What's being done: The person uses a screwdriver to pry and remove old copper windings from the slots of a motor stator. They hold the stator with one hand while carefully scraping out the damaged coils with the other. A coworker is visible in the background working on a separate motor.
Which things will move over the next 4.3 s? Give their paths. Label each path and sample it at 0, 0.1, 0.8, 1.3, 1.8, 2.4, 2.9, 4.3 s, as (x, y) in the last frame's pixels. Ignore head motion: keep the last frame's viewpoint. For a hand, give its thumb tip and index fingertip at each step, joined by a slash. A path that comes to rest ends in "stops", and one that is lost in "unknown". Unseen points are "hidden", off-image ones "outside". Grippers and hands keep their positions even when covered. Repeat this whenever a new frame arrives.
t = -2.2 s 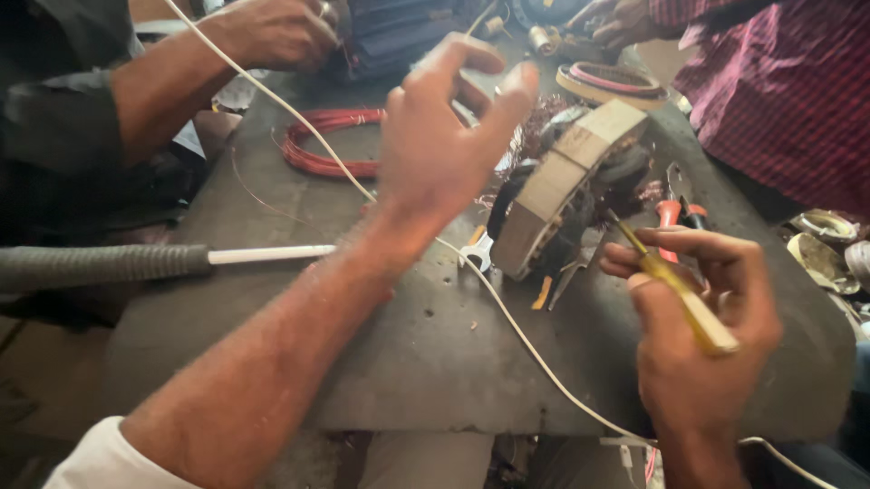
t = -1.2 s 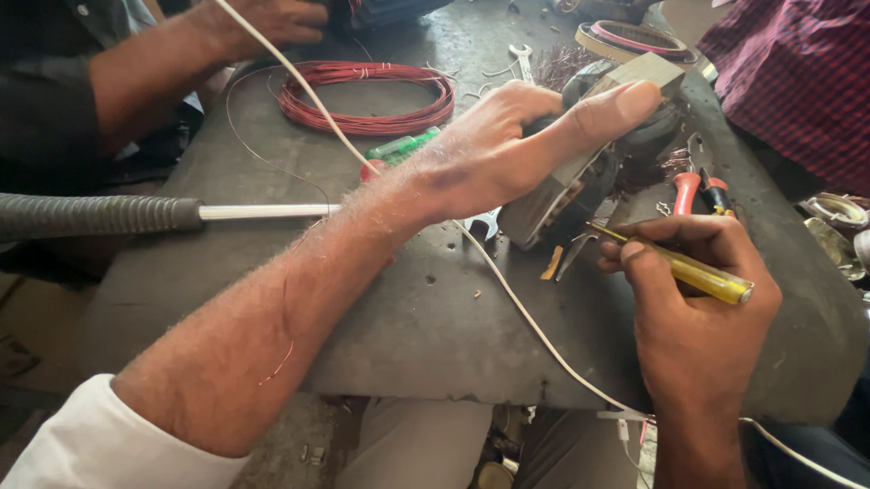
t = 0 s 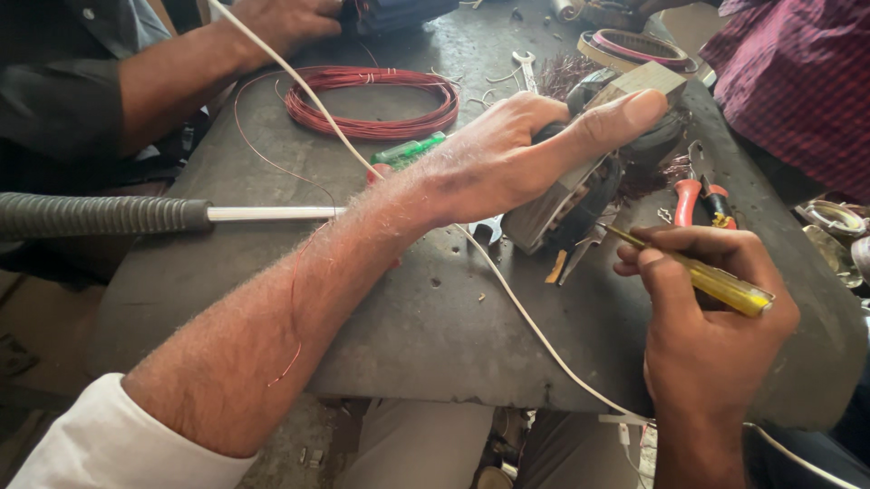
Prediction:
yellow-handled screwdriver: (691, 269) (689, 269) (684, 268) (682, 269) (677, 267) (671, 264) (659, 263) (685, 263)
left hand: (650, 117)/(555, 202) (651, 115)/(565, 203) (654, 123)/(554, 204) (654, 121)/(571, 206) (654, 121)/(563, 206) (656, 123)/(579, 201) (655, 121)/(573, 201) (554, 13)/(573, 77)
right hand: (652, 249)/(665, 236) (647, 252)/(660, 239) (648, 252)/(659, 236) (645, 253)/(654, 239) (641, 252)/(648, 239) (634, 249)/(640, 237) (619, 249)/(626, 230) (654, 250)/(655, 234)

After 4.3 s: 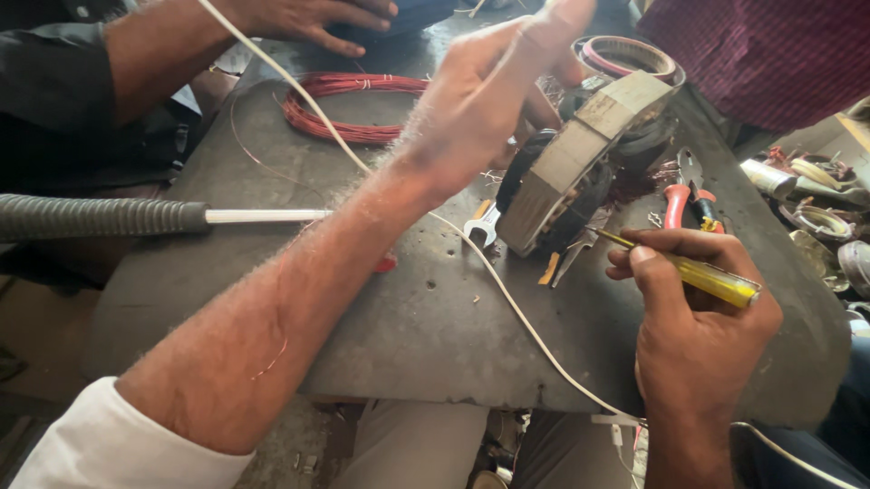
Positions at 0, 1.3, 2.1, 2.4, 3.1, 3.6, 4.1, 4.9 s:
left hand: (549, 21)/(568, 82) (586, 41)/(596, 24) (599, 56)/(627, 140) (607, 58)/(628, 127) (598, 72)/(610, 167) (597, 75)/(614, 141) (597, 76)/(612, 162) (579, 59)/(603, 139)

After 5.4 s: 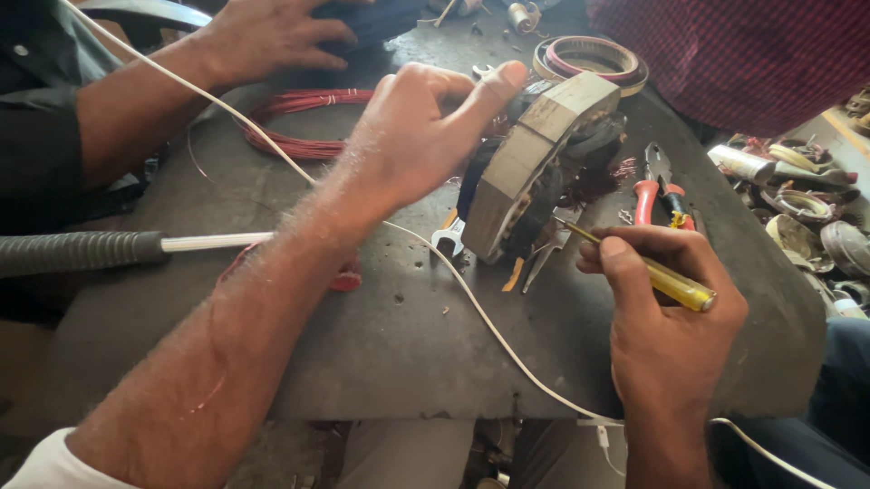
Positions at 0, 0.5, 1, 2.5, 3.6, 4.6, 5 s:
left hand: (519, 70)/(496, 120) (515, 14)/(544, 152) (536, 55)/(528, 192) (534, 71)/(520, 207) (520, 67)/(519, 187) (510, 66)/(466, 137) (511, 61)/(513, 177)
right hand: (616, 243)/(616, 233) (604, 249)/(603, 234) (594, 254)/(597, 237) (590, 243)/(596, 228) (607, 243)/(608, 226) (601, 245)/(599, 233) (595, 244)/(595, 233)

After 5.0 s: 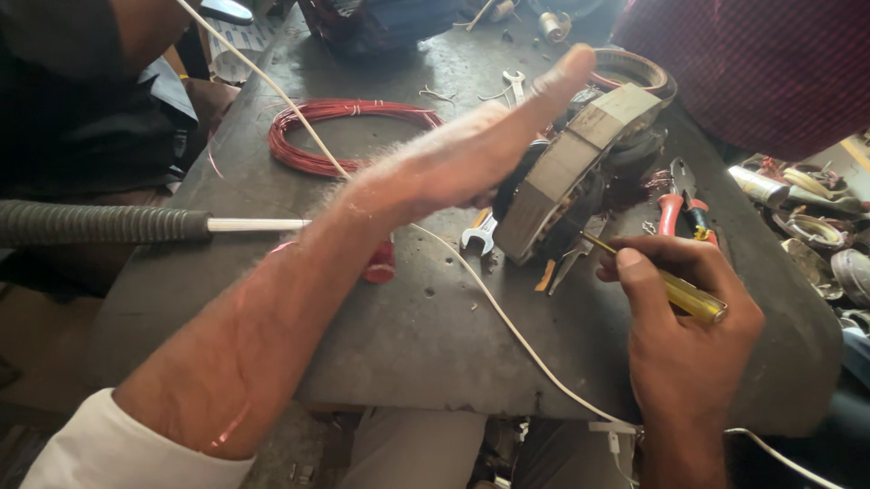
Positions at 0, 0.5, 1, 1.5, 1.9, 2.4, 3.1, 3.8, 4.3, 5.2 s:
motor stator with old copper windings: (578, 174) (582, 174) (581, 173) (580, 178) (599, 186) (590, 180) (589, 167) (585, 171) (584, 170) (600, 164)
left hand: (564, 74)/(548, 186) (583, 102)/(596, 164) (559, 68)/(580, 157) (558, 69)/(592, 128) (578, 87)/(582, 86) (577, 89)/(535, 195) (556, 155)/(556, 177) (526, 181)/(545, 157) (518, 153)/(517, 139) (630, 121)/(538, 209)
right hand: (629, 257)/(630, 246) (625, 256)/(625, 246) (622, 260)/(619, 248) (623, 255)/(622, 243) (624, 259)/(630, 246) (580, 263)/(580, 249) (628, 251)/(630, 233) (619, 253)/(624, 234) (624, 252)/(628, 233) (632, 249)/(637, 236)

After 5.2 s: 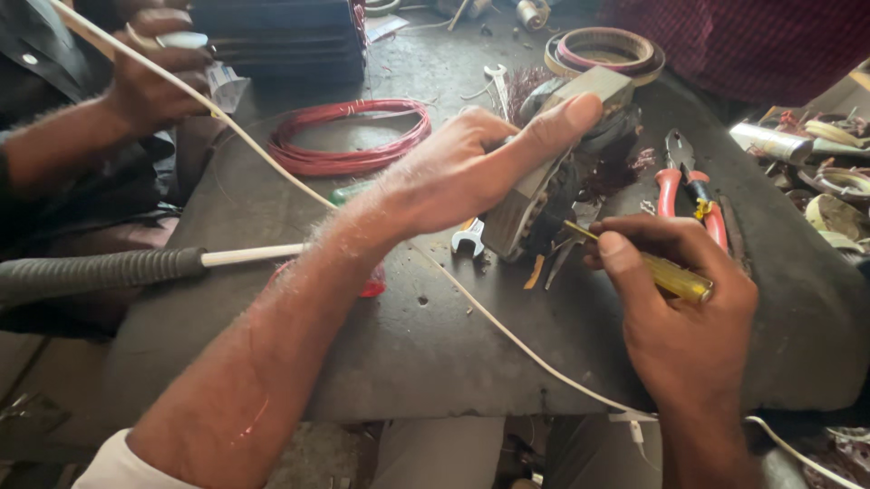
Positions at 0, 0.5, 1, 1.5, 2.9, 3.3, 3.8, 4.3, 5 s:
left hand: (578, 123)/(512, 213) (583, 120)/(532, 224) (590, 121)/(578, 188) (572, 120)/(572, 179) (578, 111)/(539, 208) (573, 120)/(549, 200) (575, 125)/(577, 166) (577, 129)/(498, 208) (534, 74)/(546, 177)
right hand: (609, 241)/(613, 228) (613, 242)/(612, 229) (595, 248)/(601, 229) (602, 245)/(605, 227) (630, 243)/(630, 223) (627, 245)/(622, 230) (619, 239)/(619, 225) (617, 234)/(617, 221) (625, 243)/(619, 222)

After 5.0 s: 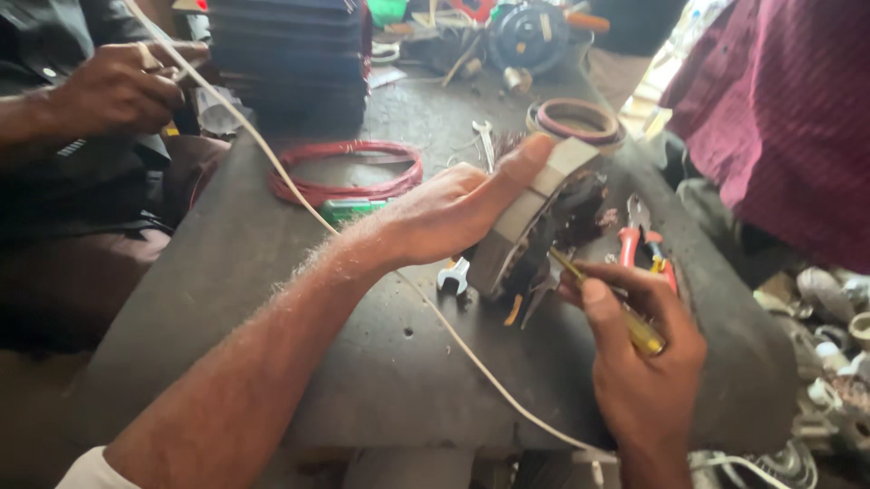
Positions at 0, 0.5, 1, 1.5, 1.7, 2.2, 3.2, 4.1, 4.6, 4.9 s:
yellow-handled screwdriver: (609, 303) (616, 305) (614, 306) (620, 303) (618, 303) (627, 309) (611, 313) (601, 292) (605, 296) (606, 304)
motor stator with old copper windings: (537, 220) (540, 219) (530, 211) (503, 199) (512, 203) (547, 220) (542, 218) (541, 219) (537, 211) (536, 206)
left hand: (531, 142)/(533, 224) (513, 208)/(512, 189) (501, 193)/(472, 144) (480, 187)/(474, 146) (485, 182)/(491, 141) (518, 162)/(533, 132) (535, 153)/(509, 169) (537, 158)/(547, 232) (533, 147)/(544, 223) (515, 123)/(506, 207)
right hand: (598, 287)/(594, 268) (603, 288)/(597, 271) (606, 288)/(600, 273) (608, 284)/(601, 273) (607, 283)/(600, 272) (609, 287)/(602, 273) (599, 298)/(594, 286) (593, 281)/(589, 266) (598, 278)/(597, 263) (598, 286)/(597, 267)

